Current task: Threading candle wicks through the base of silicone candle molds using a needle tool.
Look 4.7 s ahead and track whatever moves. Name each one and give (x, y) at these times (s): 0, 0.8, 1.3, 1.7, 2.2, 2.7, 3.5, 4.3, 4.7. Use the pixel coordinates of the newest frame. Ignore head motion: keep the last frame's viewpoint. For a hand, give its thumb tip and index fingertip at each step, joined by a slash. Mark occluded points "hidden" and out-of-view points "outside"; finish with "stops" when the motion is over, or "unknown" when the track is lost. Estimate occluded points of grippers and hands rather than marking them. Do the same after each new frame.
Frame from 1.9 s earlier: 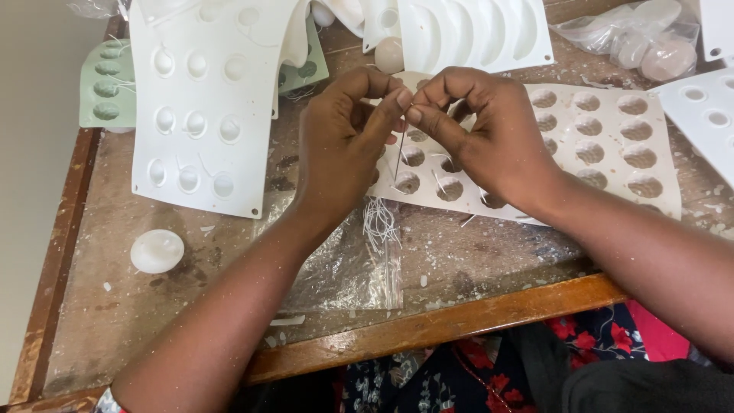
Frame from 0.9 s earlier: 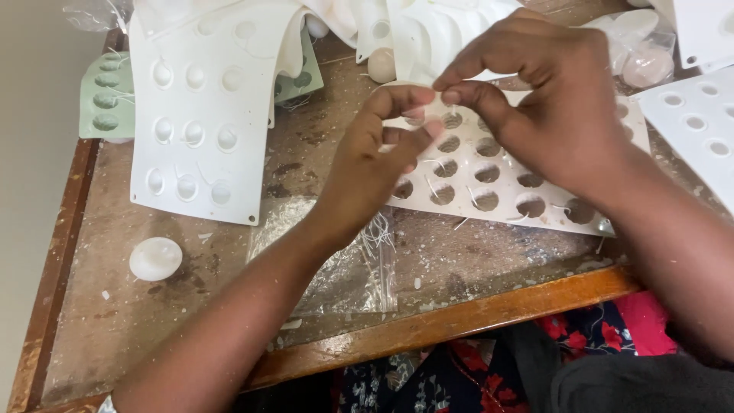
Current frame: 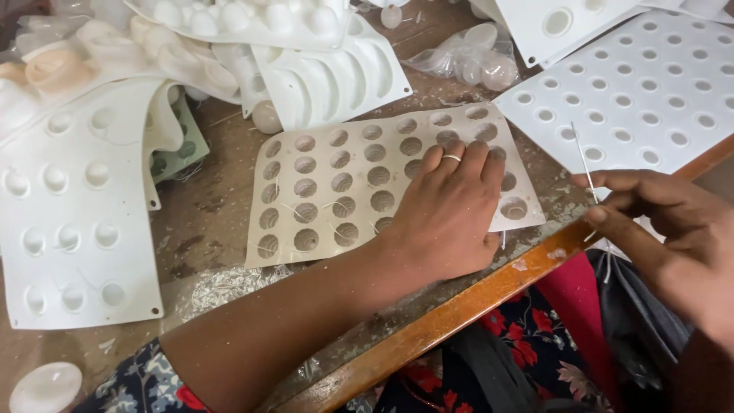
beige silicone pinecone mold: (392, 184) (372, 164) (373, 165) (373, 166) (379, 167) (380, 165) stops
long metal needle: (586, 170) (501, 168) (496, 164) (494, 166) (487, 169) hidden hidden (475, 126) (484, 139)
short white wick: (603, 252) (522, 220) (518, 217) (531, 232) (508, 213) (517, 186) stops
left hand: (485, 234)/(485, 168) (452, 121)/(424, 123) (457, 124)/(440, 123) (459, 142)/(460, 116) (477, 158)/(487, 121) (475, 174)/(479, 123) (480, 187)/(496, 155) (470, 180)/(490, 147) (454, 207)/(487, 179)
right hand: (596, 218)/(585, 189) (526, 207)/(531, 221) (519, 200)/(515, 198) (518, 204)/(507, 181) (501, 179)/(493, 162) (548, 80)/(547, 77) (480, 150)/(465, 145) (479, 121)/(481, 120) (485, 115)/(485, 117)

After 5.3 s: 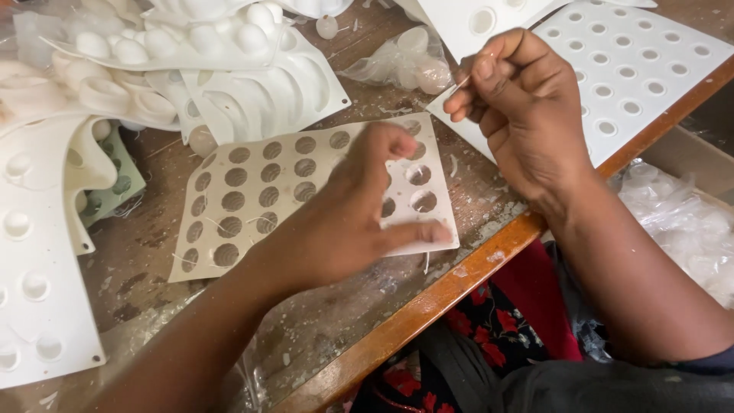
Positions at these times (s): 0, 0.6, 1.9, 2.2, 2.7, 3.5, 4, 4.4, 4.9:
long metal needle: (461, 85) (326, 135) (256, 289) (287, 266) (286, 282) (290, 291) (291, 298) (292, 301) (296, 296)
short white wick: hidden hidden (336, 280) (328, 268) (303, 271) (292, 255) (297, 259) (298, 260) (307, 261)
bunch of white wicks: hidden (224, 345) (248, 336) (234, 352) stops
left hand: (442, 229)/(409, 151) (327, 52)/(349, 92) (247, 283)/(259, 269) (284, 285)/(291, 268) (279, 277)/(293, 260) (292, 286)/(300, 268) (293, 287)/(305, 271) (294, 286)/(306, 272) (299, 289)/(311, 276)
right hand: (481, 58)/(481, 66) (358, 276)/(348, 271) (356, 270)/(344, 271) (349, 278)/(346, 273) (318, 286)/(308, 266) (306, 257)/(297, 245) (309, 260)/(298, 254) (310, 262)/(298, 255) (318, 260)/(306, 257)

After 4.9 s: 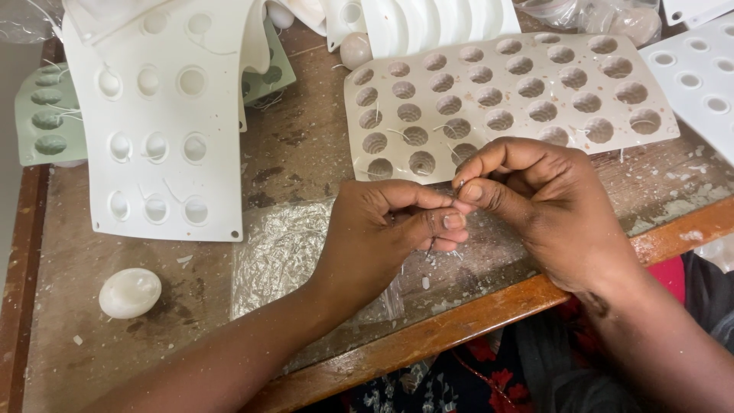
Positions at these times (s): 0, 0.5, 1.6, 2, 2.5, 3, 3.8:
beige silicone pinecone mold: (506, 103) (506, 103) (506, 103) (506, 103) (506, 103) (506, 103) (484, 111)
long metal needle: (443, 218) (443, 213) (429, 233) (436, 217) (427, 250) (443, 280) (710, 57)
short white wick: (459, 187) (456, 189) (444, 189) (444, 209) (444, 242) (440, 197) hidden
left hand: (451, 211)/(460, 204) (445, 196)/(453, 177) (435, 188)/(444, 181) (445, 202)/(445, 205) (455, 214)/(458, 226) (432, 208)/(438, 224) (597, 143)/(586, 117)
right hand: (471, 189)/(459, 183) (455, 201)/(445, 196) (448, 207)/(436, 201) (461, 206)/(465, 200) (471, 199)/(463, 191) (452, 225)/(444, 220) (682, 111)/(687, 116)

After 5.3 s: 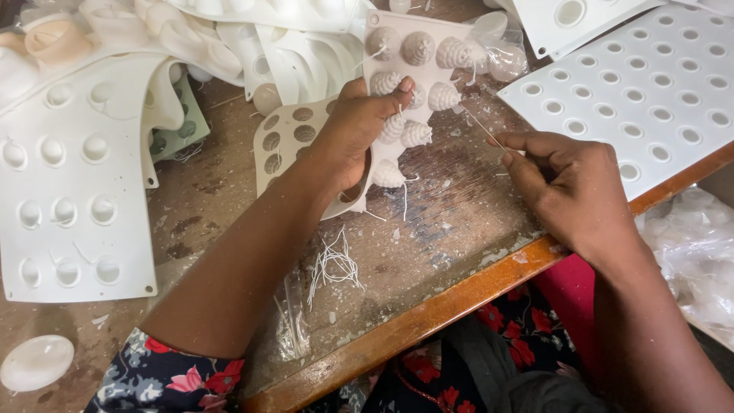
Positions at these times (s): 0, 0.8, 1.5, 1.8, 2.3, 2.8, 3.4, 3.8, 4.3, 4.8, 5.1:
beige silicone pinecone mold: (367, 126) (368, 128) (366, 130) (367, 130) (369, 134) (371, 143) (381, 153) stops
long metal needle: (484, 128) (483, 130) (479, 133) (468, 133) (456, 134) (453, 123) (451, 111) (452, 115) (453, 103) (457, 98) (458, 97)
short white wick: (502, 172) (503, 172) hidden hidden hidden (457, 152) (457, 152) hidden hidden hidden hidden
left hand: (414, 86)/(399, 86) (409, 90)/(405, 86) (423, 102)/(423, 87) (427, 111)/(421, 100) (435, 115)/(429, 87) (418, 118)/(437, 72) (443, 155)/(459, 126) (435, 165)/(457, 144) (436, 167)/(464, 137) (435, 167)/(463, 133) (432, 170)/(453, 154)
right hand: (513, 161)/(501, 145) (512, 160)/(500, 145) (514, 164)/(501, 150) (505, 158)/(491, 147) (473, 149)/(472, 147) (485, 158)/(487, 141) (459, 119)/(444, 114) (446, 100)/(451, 111) (446, 83)/(455, 97) (452, 68)/(454, 84) (454, 63)/(458, 81)

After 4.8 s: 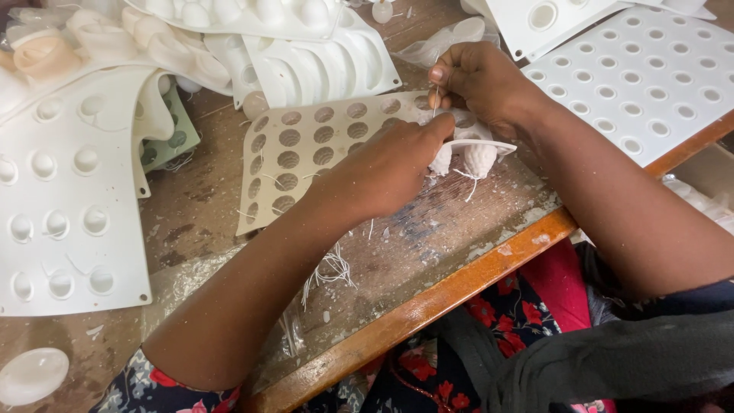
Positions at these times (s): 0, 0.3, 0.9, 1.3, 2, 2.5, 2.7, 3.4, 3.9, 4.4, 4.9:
beige silicone pinecone mold: (365, 154) (366, 154) (364, 153) (365, 152) (369, 151) (372, 160) (372, 160) (372, 160) (372, 160) (370, 154) (350, 131)
long metal needle: (437, 98) (438, 96) (431, 99) (432, 98) (456, 55) (440, 65) (440, 69) (441, 70) (443, 67) (504, 70) (504, 85)
short white wick: hidden hidden hidden hidden (431, 103) (419, 102) (409, 100) (419, 108) (423, 110) (495, 122) (526, 148)
left hand: (419, 161)/(444, 128) (417, 165)/(436, 149) (409, 170)/(445, 140) (412, 170)/(443, 147) (432, 216)/(439, 161) (419, 103)/(414, 107) (417, 102)/(403, 95) (424, 110)/(413, 119) (425, 123)/(413, 127) (435, 226)/(428, 164) (411, 118)/(392, 98)
right hand: (431, 69)/(434, 85) (432, 64)/(437, 81) (424, 74)/(430, 80) (425, 66)/(431, 77) (474, 7)/(473, 30) (458, 14)/(462, 34) (456, 16)/(461, 37) (454, 19)/(457, 40) (456, 17)/(459, 38) (508, 11)/(503, 34) (507, 100)/(494, 95)

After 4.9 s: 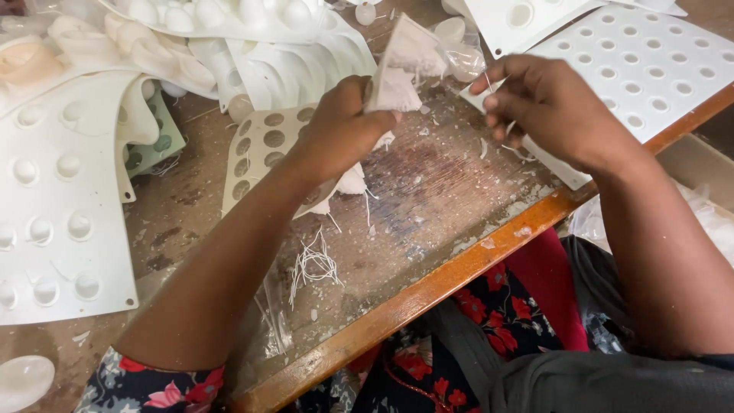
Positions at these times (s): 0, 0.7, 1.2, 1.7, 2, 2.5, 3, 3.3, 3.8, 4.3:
beige silicone pinecone mold: (338, 132) (337, 133) (343, 141) (345, 141) (346, 140) (346, 144) (356, 151) stops
long metal needle: (489, 85) (424, 117) (427, 120) (430, 123) (436, 124) hidden hidden hidden (413, 111) (415, 129)
short white wick: (510, 147) (478, 182) (476, 196) (455, 175) (462, 172) (441, 172) (438, 180) (438, 180) hidden hidden
left hand: (397, 118)/(379, 98) (401, 112)/(382, 98) (392, 136)/(397, 87) (393, 133)/(391, 82) (390, 134)/(393, 81) (396, 141)/(404, 90) (416, 148)/(414, 118) (405, 149)/(413, 118) (414, 162)/(417, 146) (416, 169)/(416, 150)
right hand: (492, 99)/(479, 95) (432, 133)/(430, 123) (455, 137)/(451, 130) (436, 137)/(447, 134) (453, 139)/(451, 132) (429, 133)/(443, 128) (436, 71)/(431, 61) (415, 101)/(407, 99) (411, 85)/(411, 97) (412, 111)/(407, 114)

